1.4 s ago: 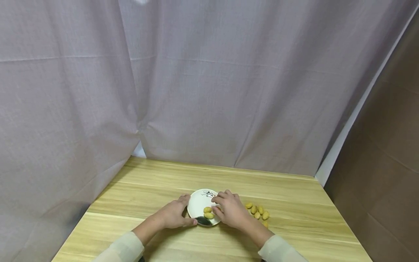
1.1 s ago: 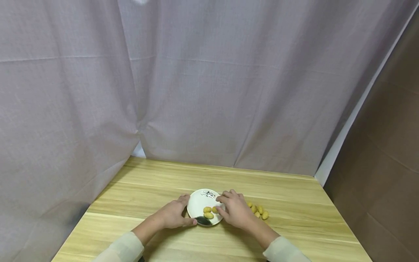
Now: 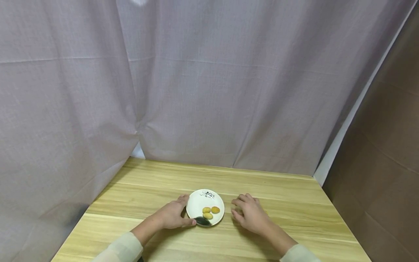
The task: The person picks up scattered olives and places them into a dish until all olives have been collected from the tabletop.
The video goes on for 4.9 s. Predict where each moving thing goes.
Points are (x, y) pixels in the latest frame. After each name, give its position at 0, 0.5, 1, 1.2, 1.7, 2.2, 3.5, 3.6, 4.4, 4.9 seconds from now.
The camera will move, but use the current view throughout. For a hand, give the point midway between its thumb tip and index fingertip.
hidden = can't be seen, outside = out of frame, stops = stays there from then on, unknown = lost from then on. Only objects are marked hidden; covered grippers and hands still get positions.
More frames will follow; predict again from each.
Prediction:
orange-yellow olive: (244, 210) (244, 210) (244, 210) (244, 210) (244, 212) (243, 213) (240, 208) (239, 208) (233, 204) (229, 201)
right hand: (239, 206) (245, 207) (248, 209) (249, 211) (249, 213) (249, 213) (245, 209) (244, 208) (239, 205) (235, 202)

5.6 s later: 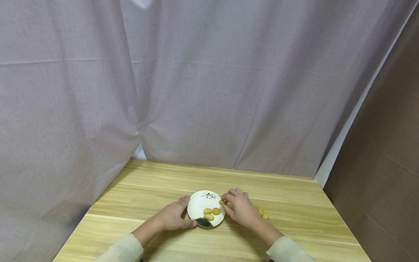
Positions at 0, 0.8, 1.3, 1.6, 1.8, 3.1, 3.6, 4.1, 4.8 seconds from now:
right hand: (229, 202) (224, 203) (225, 204) (225, 204) (225, 205) (225, 204) (231, 202) (239, 204) (246, 206)

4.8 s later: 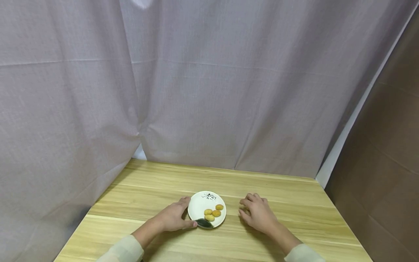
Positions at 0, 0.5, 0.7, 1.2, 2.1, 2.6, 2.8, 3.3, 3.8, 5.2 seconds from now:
yellow olive: (250, 207) (250, 207) (250, 207) (250, 207) (249, 208) (248, 209) (247, 209) (246, 207) (243, 204) (232, 202)
right hand: (246, 207) (250, 208) (251, 208) (254, 208) (254, 209) (254, 210) (254, 210) (252, 207) (248, 205) (238, 202)

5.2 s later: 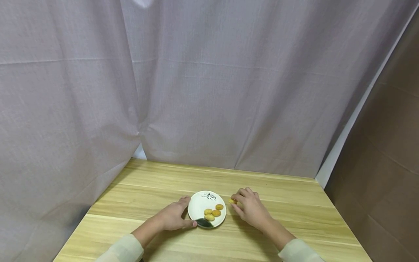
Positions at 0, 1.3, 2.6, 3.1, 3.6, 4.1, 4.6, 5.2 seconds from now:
yellow olive: (232, 202) (221, 201) (212, 204) stops
right hand: (238, 201) (227, 202) (218, 204) (217, 205) (216, 206) (216, 207) (217, 205) (231, 203)

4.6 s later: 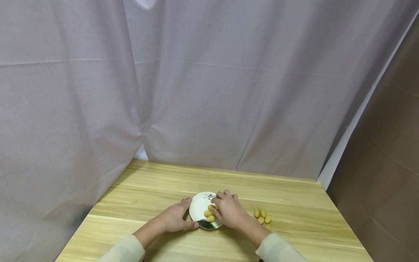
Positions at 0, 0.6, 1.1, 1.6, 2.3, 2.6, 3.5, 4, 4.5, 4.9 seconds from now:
yellow olive: (261, 220) (261, 220) (261, 220) (261, 220) (261, 220) (261, 221) (255, 219) (251, 213) (244, 210) (240, 208)
right hand: (219, 206) (233, 205) (245, 208) (256, 213) (264, 221) (265, 224) (261, 220) (256, 214) (249, 210) (245, 208)

